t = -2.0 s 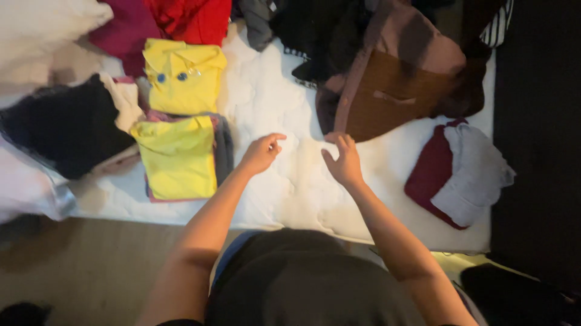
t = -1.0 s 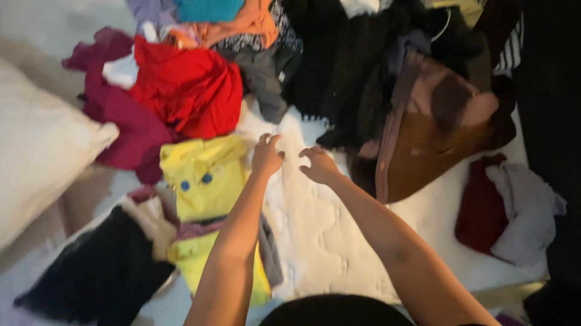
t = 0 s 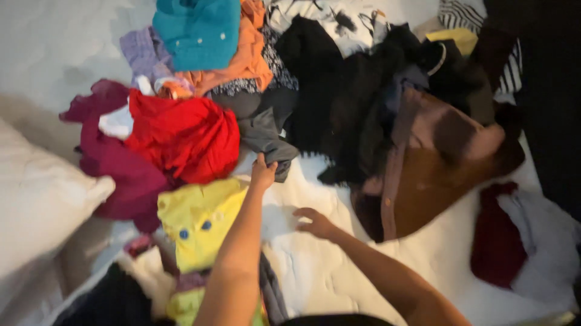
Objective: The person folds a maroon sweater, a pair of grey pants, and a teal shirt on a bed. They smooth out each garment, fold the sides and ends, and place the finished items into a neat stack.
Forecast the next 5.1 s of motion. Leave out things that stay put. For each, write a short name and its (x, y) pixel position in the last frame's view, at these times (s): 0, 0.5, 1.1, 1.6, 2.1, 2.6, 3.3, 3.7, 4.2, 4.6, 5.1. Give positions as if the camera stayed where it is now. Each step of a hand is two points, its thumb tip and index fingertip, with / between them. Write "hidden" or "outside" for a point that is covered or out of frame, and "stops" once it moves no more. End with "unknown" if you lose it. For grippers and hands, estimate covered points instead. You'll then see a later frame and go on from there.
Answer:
dark grey T-shirt: (269, 143) (359, 253) outside outside outside (388, 271) (397, 280) (397, 280) (397, 280) (370, 248) (372, 249)
brown ribbed button cardigan: (436, 168) (436, 168) (436, 168) (436, 168) (436, 168) (436, 168) (462, 172) outside outside stops
left hand: (277, 162)/(262, 150) (291, 239)/(288, 217) (370, 267)/(395, 255) (448, 231)/(472, 225) unknown
right hand: (299, 225)/(296, 210) (348, 233)/(351, 233) (500, 292)/(492, 290) outside/(575, 293) outside (393, 311)/(387, 296) (439, 207)/(432, 202) (562, 81)/(538, 56) (430, 171)/(434, 156) (415, 242)/(418, 238) (438, 285)/(436, 287)

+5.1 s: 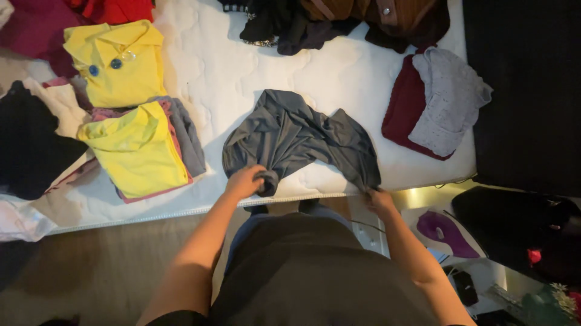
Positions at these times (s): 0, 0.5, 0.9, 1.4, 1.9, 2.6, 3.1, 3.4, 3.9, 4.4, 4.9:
dark grey T-shirt: (295, 140) (310, 64) (286, 100) (272, 117) (271, 114) (286, 84) (295, 131) (295, 127) (352, 74) (316, 113) (311, 124)
left hand: (260, 181)/(263, 166) (136, 50)/(117, 31) (196, 154)/(194, 151) (233, 178)/(226, 175) (216, 134)/(217, 129) (181, 122)/(184, 111) (225, 204)/(216, 204) (230, 168)/(228, 170) (204, 59)/(214, 51) (233, 156)/(222, 157) (236, 171)/(222, 176)
right hand: (368, 185)/(368, 188) (533, 57)/(509, 48) (413, 132)/(413, 132) (357, 177)/(359, 177) (405, 122)/(397, 117) (462, 121)/(447, 112) (388, 185)/(384, 187) (387, 173)/(381, 172) (530, 143)/(513, 119) (409, 180)/(404, 180) (386, 200)/(386, 201)

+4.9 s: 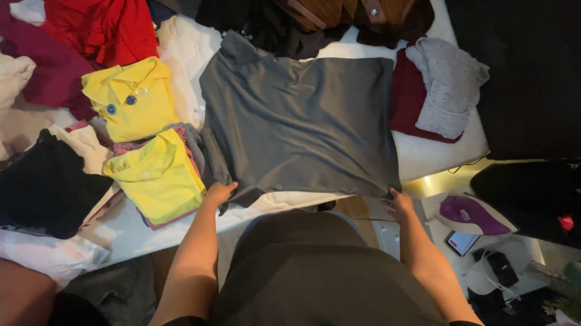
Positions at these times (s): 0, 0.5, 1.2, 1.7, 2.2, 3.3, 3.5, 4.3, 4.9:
dark grey T-shirt: (301, 125) (303, 122) (314, 81) (310, 102) (304, 113) (300, 113) (300, 114) (344, 29) (295, 83)
left hand: (238, 184)/(226, 192) (247, 177)/(238, 185) (237, 104)/(239, 100) (272, 155)/(269, 166) (265, 171)/(257, 180) (274, 161)/(267, 167) (271, 166)/(263, 169) (192, 50)/(186, 38) (232, 142)/(224, 148)
right hand: (391, 188)/(391, 190) (397, 161)/(392, 160) (480, 58)/(468, 72) (435, 84)/(430, 92) (385, 155)/(385, 160) (374, 142)/(371, 143) (379, 142)/(377, 146) outside (413, 99)/(408, 102)

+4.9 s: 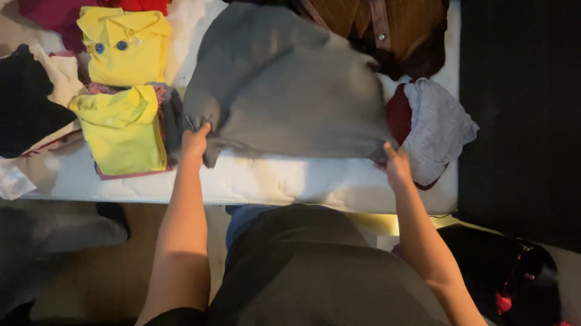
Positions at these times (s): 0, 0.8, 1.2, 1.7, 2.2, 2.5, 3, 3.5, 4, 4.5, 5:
dark grey T-shirt: (286, 91) (287, 100) (299, 80) (285, 121) (300, 98) (323, 40) (291, 111) (286, 111) (285, 132) (289, 136) (330, 38)
left hand: (208, 124)/(199, 129) (213, 111)/(215, 112) (214, 101)/(207, 97) (225, 167)/(218, 168) (221, 88)/(226, 90) (188, 39)/(188, 26) (225, 147)/(224, 147) (221, 171)/(214, 171) (211, 196)/(208, 198) (227, 184)/(218, 189) outside
right hand: (389, 143)/(385, 145) (392, 123)/(389, 122) (407, 131)/(400, 134) (349, 192)/(350, 197) (418, 106)/(410, 103) (510, 102)/(491, 78) (378, 166)/(382, 165) (361, 186)/(358, 192) (355, 209)/(354, 212) (351, 204)/(351, 205) (523, 99)/(515, 92)

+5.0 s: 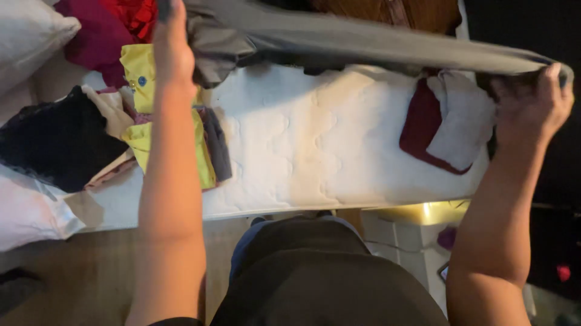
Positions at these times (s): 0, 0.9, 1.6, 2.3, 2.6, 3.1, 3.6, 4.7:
dark grey T-shirt: (350, 41) (312, 147) (317, 136) (314, 141) (316, 140) (310, 137) (315, 137) (301, 137)
left hand: (175, 11)/(183, 13) (236, 198)/(229, 207) (240, 127)/(246, 130) (279, 180)/(283, 158) (272, 165)/(272, 154) (251, 187)/(250, 181) (200, 181)/(208, 180) (236, 149)/(218, 137)
right hand: (550, 73)/(539, 67) (400, 220)/(398, 221) (414, 170)/(411, 168) (402, 177)/(408, 178) (403, 181)/(416, 181) (371, 172)/(380, 157) (288, 192)/(289, 187) (389, 199)/(391, 198)

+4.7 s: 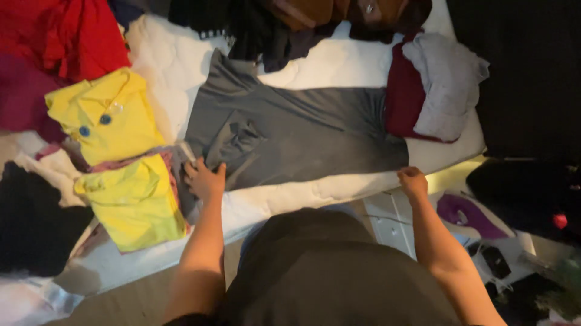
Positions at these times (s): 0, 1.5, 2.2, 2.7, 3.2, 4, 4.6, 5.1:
dark grey T-shirt: (290, 134) (302, 134) (309, 136) (310, 140) (303, 139) (301, 143) (310, 135) (314, 142)
left hand: (224, 166)/(200, 159) (210, 174)/(197, 174) (224, 183)/(209, 169) (249, 133)/(239, 127) (247, 122)/(235, 112) (262, 145)/(254, 133) (241, 86)/(225, 75) (250, 87)/(237, 84)
right hand: (397, 172)/(399, 171) (398, 158)/(409, 158) (407, 163)/(419, 153) (396, 152)/(396, 143) (386, 137)/(391, 128) (370, 152)/(373, 149) (384, 105)/(385, 95) (401, 117)/(400, 110)

